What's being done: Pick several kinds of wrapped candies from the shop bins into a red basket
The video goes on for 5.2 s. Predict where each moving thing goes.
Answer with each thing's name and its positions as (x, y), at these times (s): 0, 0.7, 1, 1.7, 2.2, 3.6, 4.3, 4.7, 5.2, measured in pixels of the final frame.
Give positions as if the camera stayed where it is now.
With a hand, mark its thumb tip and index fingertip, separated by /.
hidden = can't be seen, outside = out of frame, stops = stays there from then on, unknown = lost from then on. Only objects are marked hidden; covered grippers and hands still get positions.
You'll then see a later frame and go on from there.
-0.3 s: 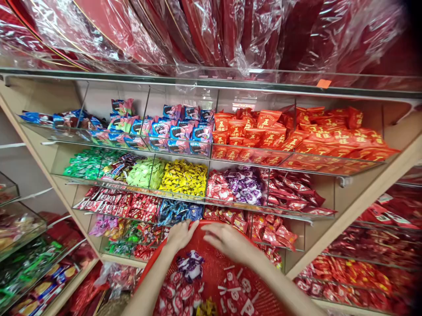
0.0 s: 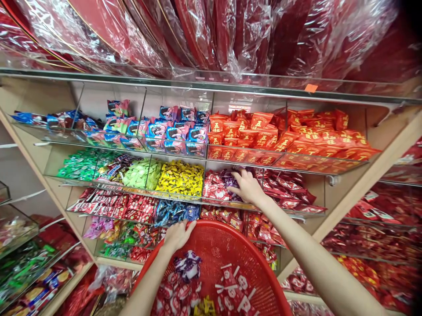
red plastic basket: (211, 281) (214, 286) (214, 287) (212, 285) (212, 285) (210, 298) (212, 288) stops
handful of purple-and-white candies: hidden hidden hidden (232, 183) (231, 181) (196, 258) (201, 266) stops
right hand: (228, 184)/(232, 172) (228, 189)/(229, 175) (229, 190)/(229, 175) (231, 189)/(227, 176) (232, 186)/(228, 171) (201, 267)/(191, 247) (210, 244)/(197, 229) (238, 189)/(245, 180) (237, 190)/(243, 181)

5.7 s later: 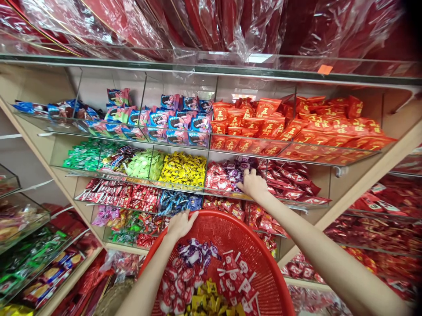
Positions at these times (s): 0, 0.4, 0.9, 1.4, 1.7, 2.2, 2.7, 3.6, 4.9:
red plastic basket: (214, 274) (214, 275) (214, 272) (216, 278) (216, 275) (216, 275) (215, 276) (214, 275) (212, 265)
handful of purple-and-white candies: (243, 176) (242, 175) (243, 173) (212, 216) (201, 244) (198, 243) (200, 248) (200, 249) hidden
right hand: (240, 181)/(247, 170) (240, 182)/(245, 172) (240, 175)/(242, 166) (211, 224)/(203, 205) (202, 253)/(196, 238) (199, 251)/(197, 230) (205, 238)/(206, 226) (213, 251)/(213, 238) (243, 178)/(238, 170)

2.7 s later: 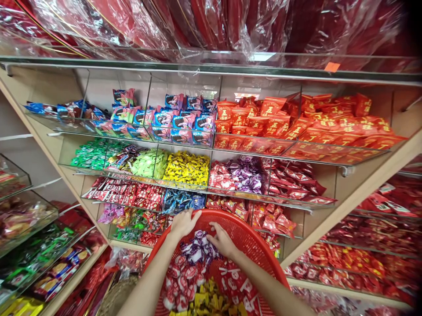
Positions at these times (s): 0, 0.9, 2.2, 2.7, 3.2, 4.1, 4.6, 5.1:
red plastic basket: (218, 273) (217, 272) (215, 263) (216, 265) (216, 269) (219, 273) stops
handful of purple-and-white candies: hidden hidden hidden (246, 174) (245, 176) (234, 182) (194, 246) (198, 242)
right hand: (208, 236)/(209, 224) (216, 249)/(216, 236) (246, 177)/(242, 169) (246, 179)/(244, 172) (244, 177)/(244, 173) (228, 182)/(226, 174) (192, 244)/(192, 240) (197, 234)/(196, 224)

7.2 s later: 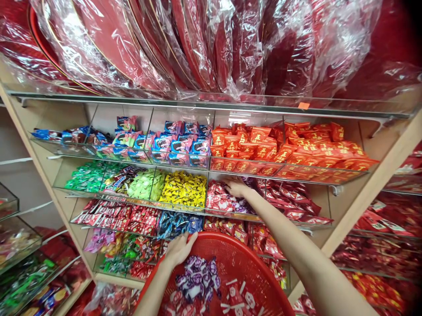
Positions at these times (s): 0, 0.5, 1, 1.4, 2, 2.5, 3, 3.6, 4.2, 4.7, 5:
red plastic basket: (214, 288) (215, 292) (214, 293) (215, 295) (216, 299) (221, 314) (221, 308) (219, 315) (217, 309) (216, 295) (216, 297)
handful of purple-and-white candies: hidden hidden (235, 191) (235, 192) (234, 191) (227, 213) (201, 259) (201, 266) (201, 267) hidden hidden
right hand: (225, 186)/(220, 181) (231, 192)/(228, 185) (230, 191)/(231, 185) (231, 192)/(233, 187) (231, 192)/(234, 186) (225, 222)/(223, 210) (202, 260)/(200, 248) (207, 253)/(205, 243) (237, 208)/(231, 201) (234, 183)/(238, 177) (236, 185)/(239, 179)

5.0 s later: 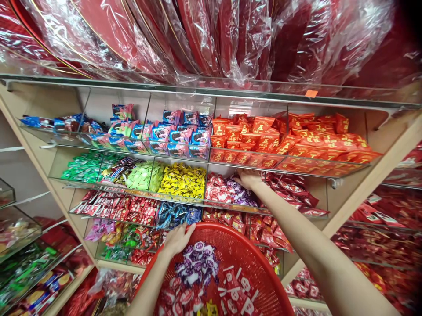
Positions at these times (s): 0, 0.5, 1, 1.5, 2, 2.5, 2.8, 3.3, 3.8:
red plastic basket: (213, 282) (213, 283) (213, 284) (215, 285) (214, 287) (215, 289) (215, 289) (214, 285) (216, 292)

